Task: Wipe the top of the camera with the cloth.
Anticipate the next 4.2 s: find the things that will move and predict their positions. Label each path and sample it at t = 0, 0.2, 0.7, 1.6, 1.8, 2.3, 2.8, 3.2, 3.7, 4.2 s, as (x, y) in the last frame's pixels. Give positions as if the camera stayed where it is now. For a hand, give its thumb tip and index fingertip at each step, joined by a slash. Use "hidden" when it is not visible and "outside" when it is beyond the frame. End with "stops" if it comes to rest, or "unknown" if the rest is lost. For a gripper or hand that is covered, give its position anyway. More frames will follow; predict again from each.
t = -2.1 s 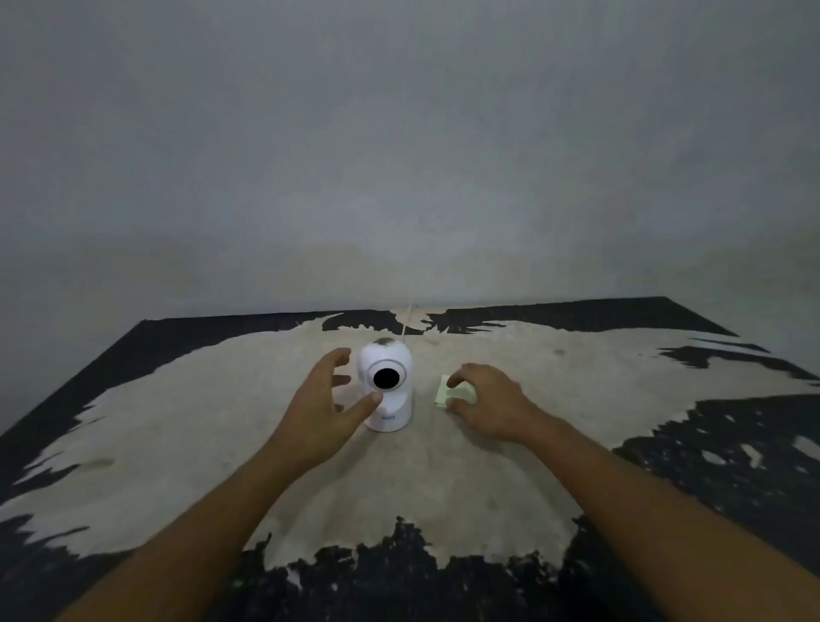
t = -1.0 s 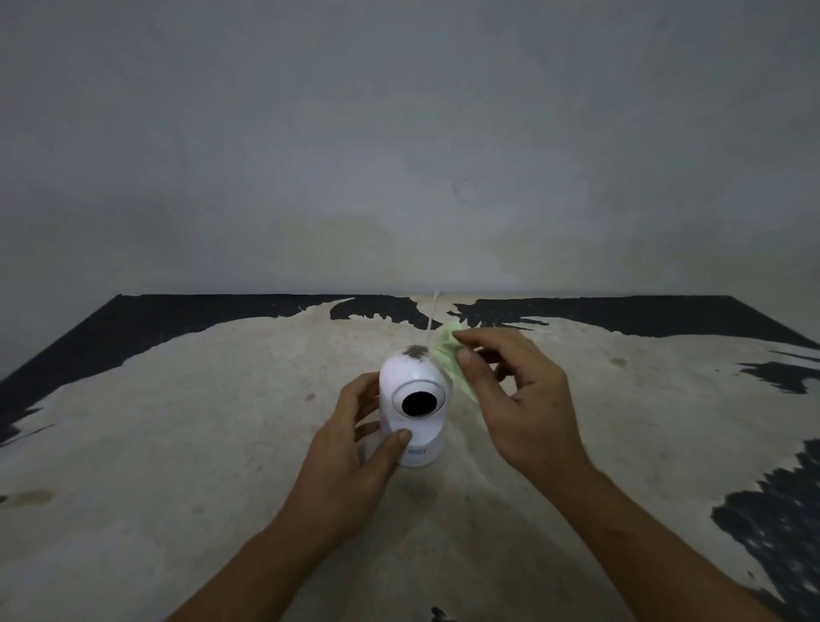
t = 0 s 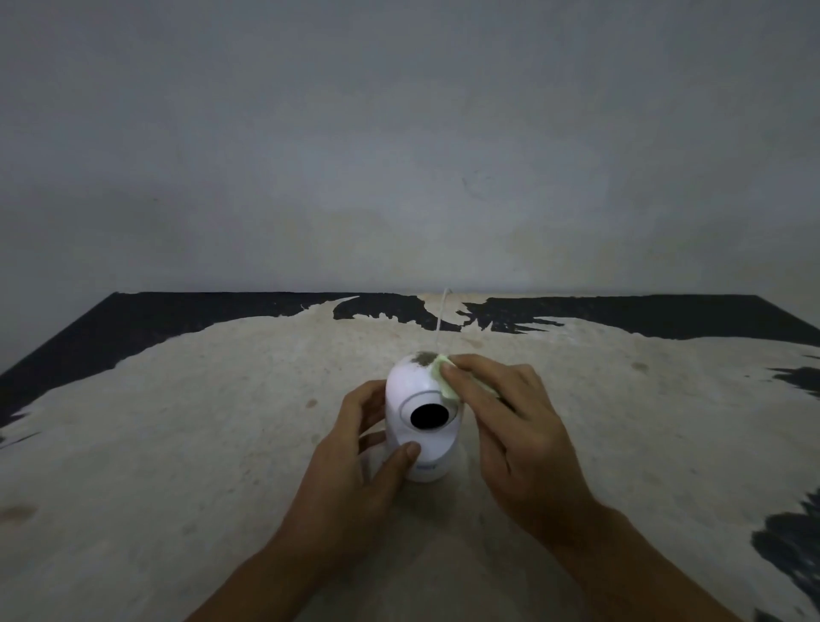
light green cloth: (447, 376) (465, 372) (438, 379) (447, 366) (462, 364) (452, 370) (460, 373) (477, 381) (439, 397) (441, 398)
right hand: (482, 392)/(462, 358) (491, 391)/(472, 354) (480, 397)/(457, 365) (479, 378)/(463, 348) (486, 381)/(470, 346) (476, 383)/(464, 351) (485, 389)/(464, 357) (491, 396)/(469, 361) (439, 423)/(431, 377) (452, 418)/(433, 384)

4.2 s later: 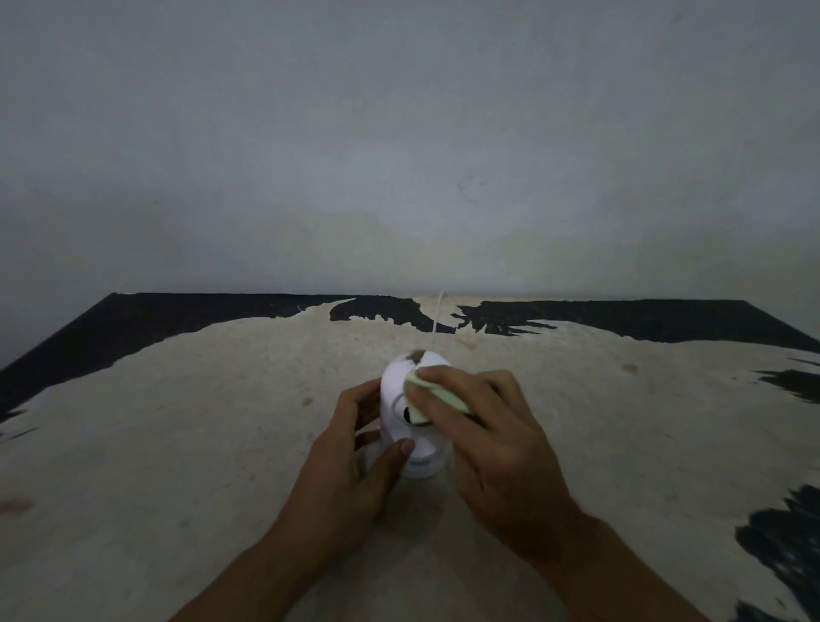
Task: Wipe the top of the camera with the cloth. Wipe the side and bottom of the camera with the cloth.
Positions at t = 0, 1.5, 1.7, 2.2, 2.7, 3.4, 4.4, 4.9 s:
light green cloth: (433, 394) (444, 386) (461, 423) (449, 438) (452, 428) (466, 392) (425, 377) (421, 370)
right hand: (444, 412)/(426, 381) (452, 407)/(449, 380) (454, 418)/(459, 419) (443, 435)/(456, 442) (446, 433)/(462, 440) (463, 407)/(462, 383) (451, 405)/(439, 366) (436, 407)/(436, 360)

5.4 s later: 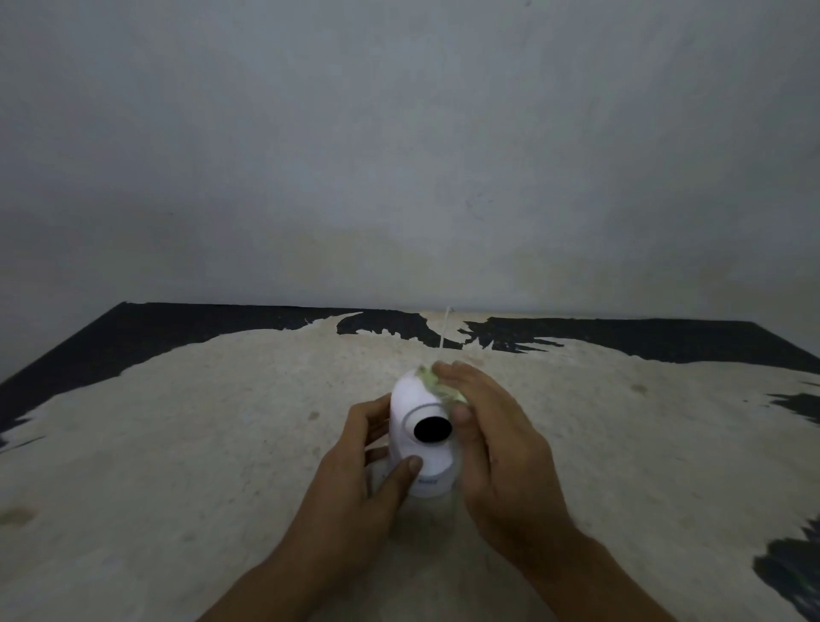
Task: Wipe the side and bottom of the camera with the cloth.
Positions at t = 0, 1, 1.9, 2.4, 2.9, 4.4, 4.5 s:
light green cloth: (439, 386) (474, 396) (465, 385) (450, 384) (427, 393) (470, 398) (474, 400)
right hand: (463, 405)/(440, 382) (480, 386)/(444, 384) (478, 390)/(452, 363) (472, 396)/(446, 364) (421, 430)/(401, 401) (481, 389)/(448, 372) (480, 389)/(449, 376)

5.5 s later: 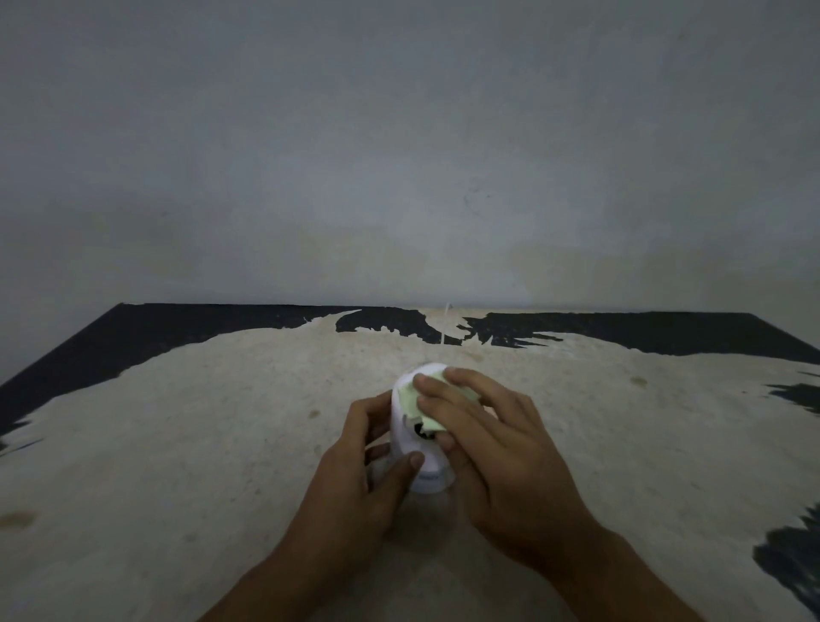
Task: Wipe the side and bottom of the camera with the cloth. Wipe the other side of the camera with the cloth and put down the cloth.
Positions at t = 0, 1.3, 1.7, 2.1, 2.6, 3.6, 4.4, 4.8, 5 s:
light green cloth: (427, 400) (420, 430) (456, 450) (457, 453) (449, 468) (351, 386) (416, 391) (437, 393) (432, 367)
left hand: (430, 454)/(408, 396) (427, 458)/(405, 395) (428, 458)/(406, 395) (428, 460)/(406, 395) (427, 457)/(404, 392) (335, 388)/(338, 377) (429, 424)/(413, 361) (432, 438)/(433, 368) (423, 389)/(445, 350)
right hand: (443, 432)/(423, 389) (431, 455)/(420, 415) (462, 464)/(465, 465) (460, 465)/(468, 469) (443, 483)/(457, 484) (471, 427)/(439, 413) (414, 471)/(451, 385) (418, 460)/(442, 391) (419, 460)/(452, 383)

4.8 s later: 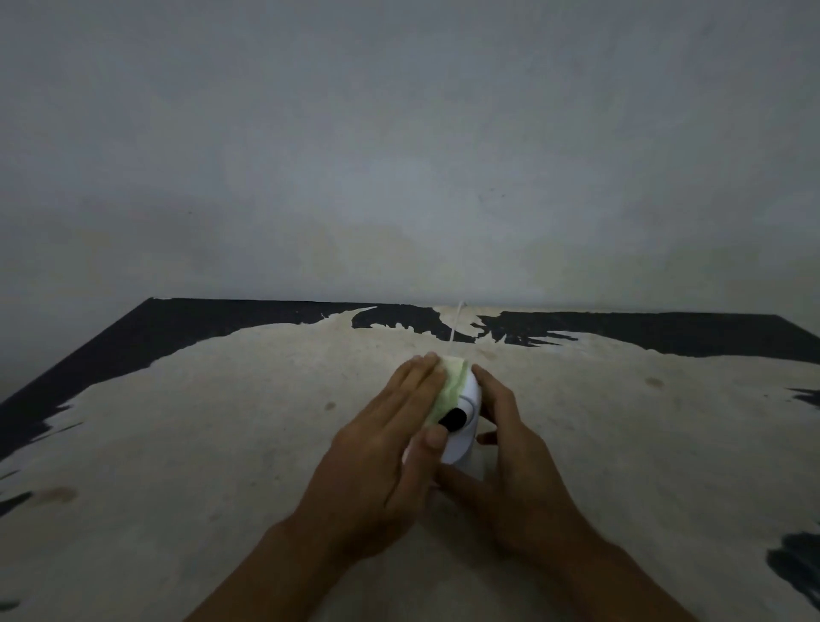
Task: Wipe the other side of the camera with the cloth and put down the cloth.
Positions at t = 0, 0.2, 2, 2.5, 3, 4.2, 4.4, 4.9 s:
light green cloth: (447, 387) (443, 362) (435, 369) (421, 387) (408, 402) (401, 453) (413, 491) (523, 494)
left hand: (442, 429)/(444, 364) (433, 383)/(456, 346) (431, 393)/(442, 359) unknown
right hand: (429, 452)/(454, 387) (430, 452)/(464, 379) (420, 465)/(450, 398) (419, 468)/(450, 399) (420, 468)/(449, 386) (422, 469)/(452, 390) (456, 462)/(476, 375) (559, 500)/(552, 503)

